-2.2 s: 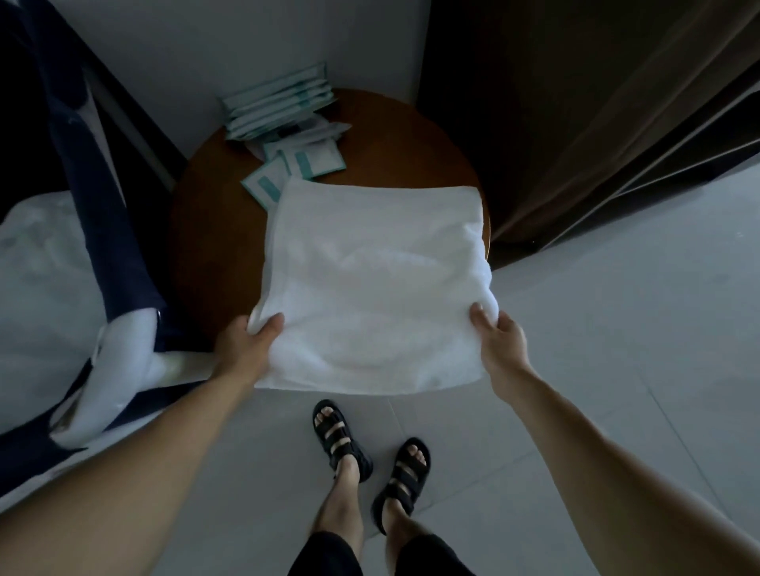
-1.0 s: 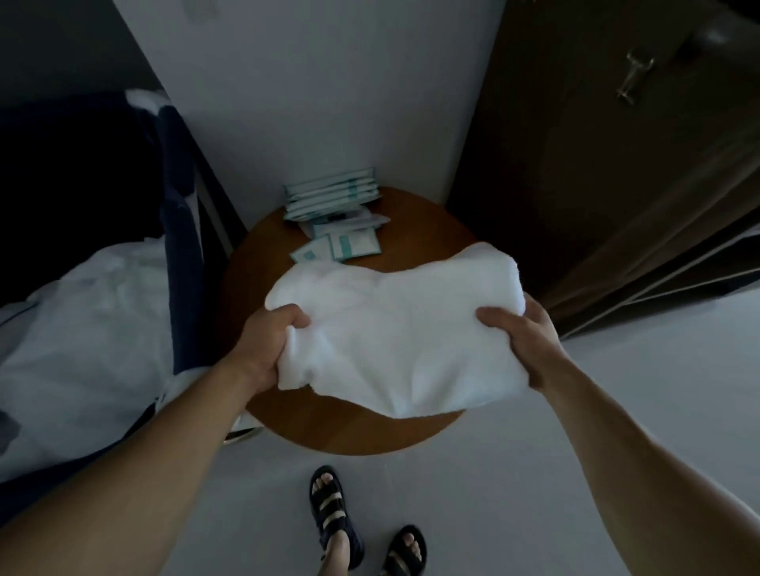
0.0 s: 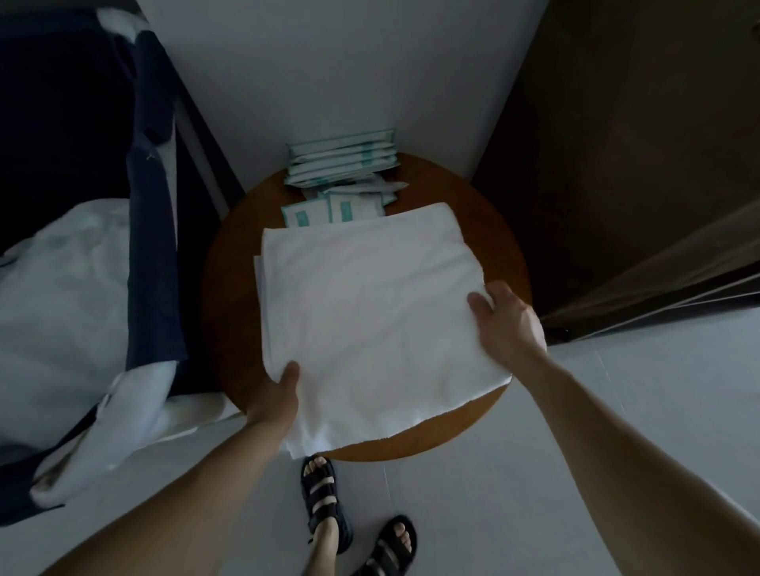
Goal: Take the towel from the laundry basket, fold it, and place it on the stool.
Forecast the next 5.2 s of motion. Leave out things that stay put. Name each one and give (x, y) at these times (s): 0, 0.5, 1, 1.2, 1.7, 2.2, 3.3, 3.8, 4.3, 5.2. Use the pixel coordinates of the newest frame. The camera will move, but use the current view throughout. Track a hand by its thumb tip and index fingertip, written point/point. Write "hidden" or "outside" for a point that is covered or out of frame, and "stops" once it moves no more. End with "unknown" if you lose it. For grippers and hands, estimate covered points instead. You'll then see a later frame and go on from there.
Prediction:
white folded towel: (373, 327) (368, 340) (391, 332) (389, 332) (403, 347) hidden hidden hidden hidden hidden
white towel: (65, 311) (65, 311) (65, 311) (65, 311) (65, 311) (65, 311) (65, 311) (65, 311) (65, 311) outside
left hand: (293, 360)/(275, 368) (362, 368)/(339, 323) (361, 372)/(337, 328) (361, 371)/(337, 328) (359, 369)/(338, 330) (370, 344)/(344, 303) (66, 285)/(19, 220) outside outside outside
right hand: (477, 293)/(483, 293) (454, 341)/(495, 316) (469, 320)/(485, 325) (456, 370)/(458, 338) (479, 354)/(488, 357) (420, 337)/(436, 293) (120, 274)/(150, 196) outside/(48, 284) (85, 339)/(102, 255) unknown

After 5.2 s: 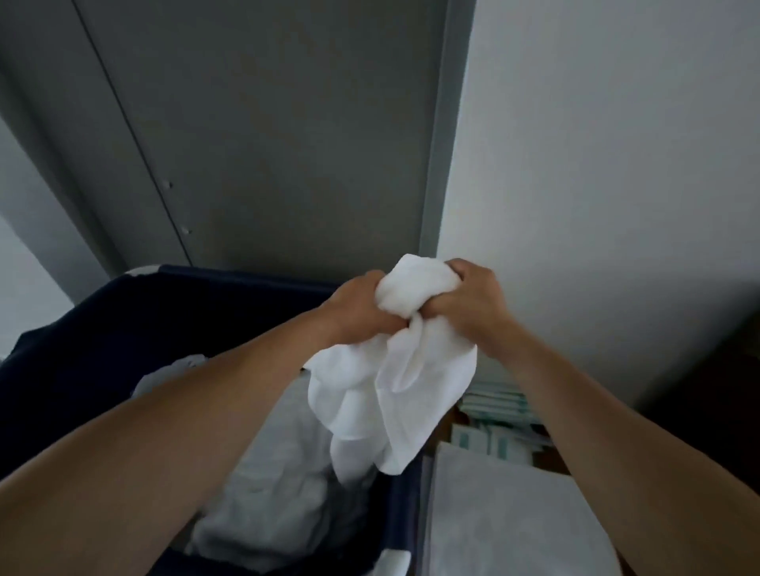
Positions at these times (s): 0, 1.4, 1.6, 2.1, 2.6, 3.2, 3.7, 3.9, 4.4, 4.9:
white towel: (392, 368) (671, 485) (654, 470) (754, 548) outside outside outside outside (744, 424) outside
left hand: (412, 327)/(399, 300) (734, 254)/(734, 287) (692, 310)/(615, 292) outside outside outside outside outside outside outside
right hand: (415, 311)/(428, 283) outside/(748, 389) outside outside outside outside outside outside outside outside

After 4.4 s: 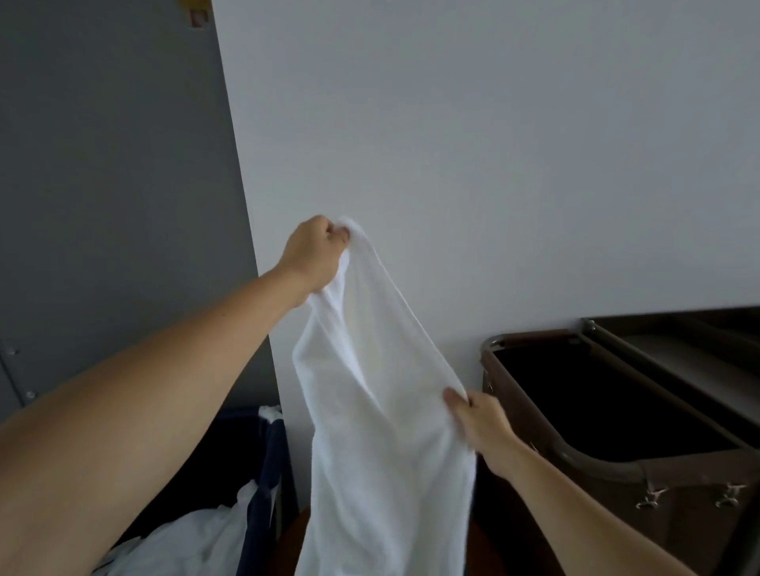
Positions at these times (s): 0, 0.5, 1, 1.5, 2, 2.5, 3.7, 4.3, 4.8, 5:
white towel: (382, 422) (400, 453) (386, 468) (403, 435) (413, 469) (392, 466) (407, 477) (392, 451) (395, 489) (393, 494)
left hand: (341, 226)/(333, 245) (388, 331)/(383, 341) (383, 340)/(377, 306) (369, 275)/(364, 291) (401, 372)/(406, 370) (375, 350)/(379, 325) (405, 367)/(403, 373) (356, 333)/(357, 342) (384, 356)/(400, 370) (384, 353)/(396, 358)
right hand: (444, 393)/(445, 416) (404, 322)/(411, 325) (428, 307)/(446, 333) (429, 382)/(433, 389) (400, 341)/(407, 335) (422, 358)/(436, 373) (404, 354)/(410, 360) (443, 330)/(450, 342) (393, 344)/(416, 376) (379, 366)/(398, 380)

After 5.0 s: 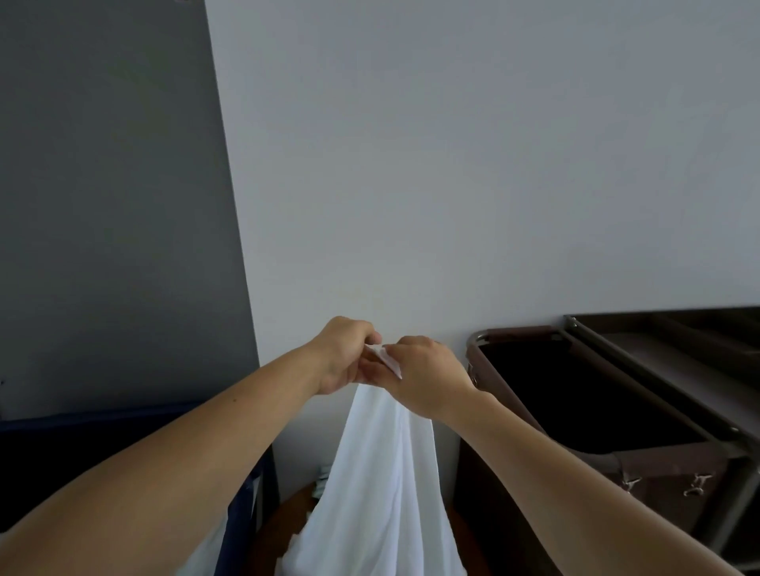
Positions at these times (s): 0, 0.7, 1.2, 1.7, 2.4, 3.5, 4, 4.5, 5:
white towel: (380, 485) (383, 421) (410, 368) (428, 364) (422, 378) (418, 390) (380, 415) (407, 403) (412, 401)
left hand: (374, 345)/(386, 350) (390, 311)/(391, 309) (402, 254)/(392, 258) (397, 326)/(386, 345) (364, 359)/(366, 368) (327, 326)/(325, 312) (396, 274)/(398, 288) (393, 360)/(390, 352) (340, 357)/(321, 351)
right hand: (369, 358)/(387, 373) (419, 257)/(411, 275) (405, 152)/(416, 178) (422, 160)/(446, 181) (452, 160)/(479, 178) (513, 163)/(541, 183) (402, 263)/(397, 279) (438, 219)/(449, 240) (489, 198)/(494, 220)

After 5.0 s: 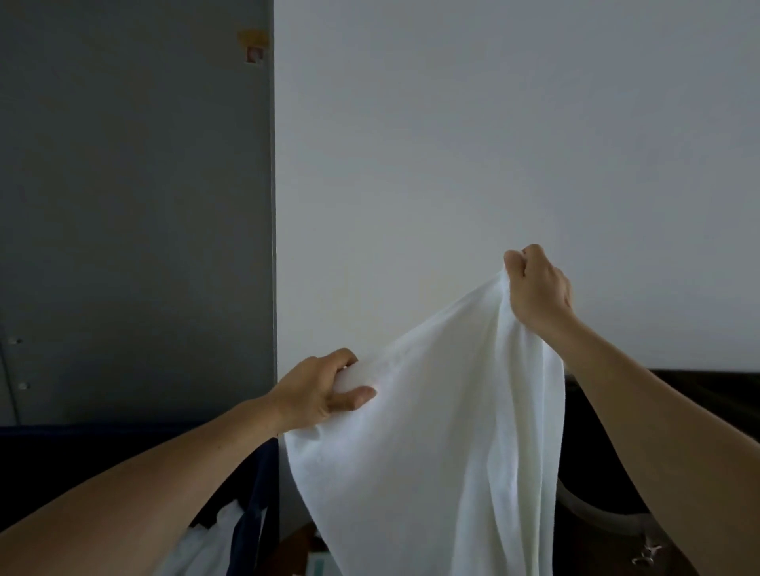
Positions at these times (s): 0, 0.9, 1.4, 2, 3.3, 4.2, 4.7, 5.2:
white towel: (439, 439) (473, 437) (464, 440) (468, 441) (429, 483) (433, 412) (406, 400) (406, 398)
left hand: (375, 390)/(355, 383) (318, 357)/(309, 368) (300, 341)/(312, 351) (325, 382)/(320, 384) (435, 351)/(444, 367) (432, 261)/(450, 255) (381, 231)/(383, 231) (336, 237)/(336, 238)
right hand: (518, 253)/(522, 273) (575, 268)/(574, 290) (571, 273)/(573, 296) (574, 277)/(578, 302) (445, 342)/(452, 369) (461, 337)/(454, 314) (509, 405)/(505, 366) (522, 370)/(523, 370)

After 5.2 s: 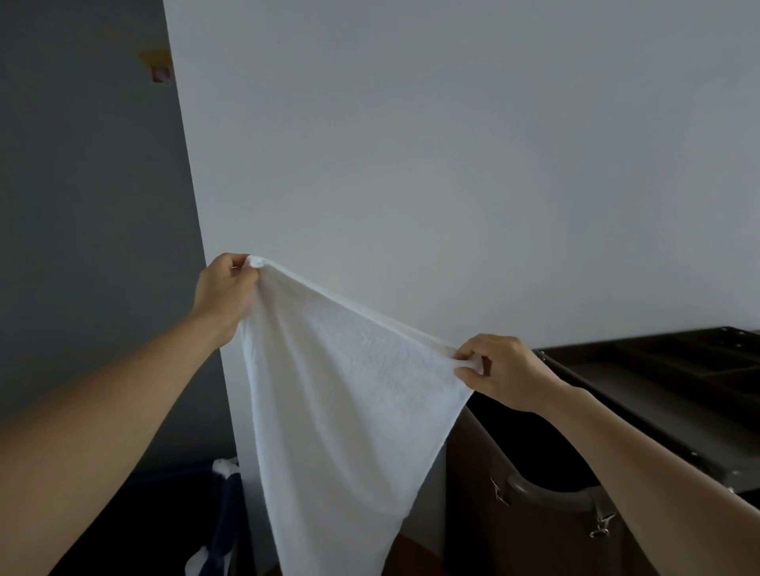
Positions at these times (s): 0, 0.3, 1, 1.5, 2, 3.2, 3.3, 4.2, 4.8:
white towel: (344, 416) (332, 407) (344, 440) (344, 437) (354, 463) outside outside outside outside
left hand: (253, 259)/(254, 259) (244, 246)/(245, 245) (214, 292)/(213, 289) (208, 290)/(209, 288) (240, 315)/(242, 311) outside outside outside outside
right hand: (457, 368)/(458, 368) (456, 334)/(485, 336) (433, 273)/(444, 265) (443, 274)/(458, 248) (440, 308)/(441, 309) (453, 558)/(453, 548) outside outside outside

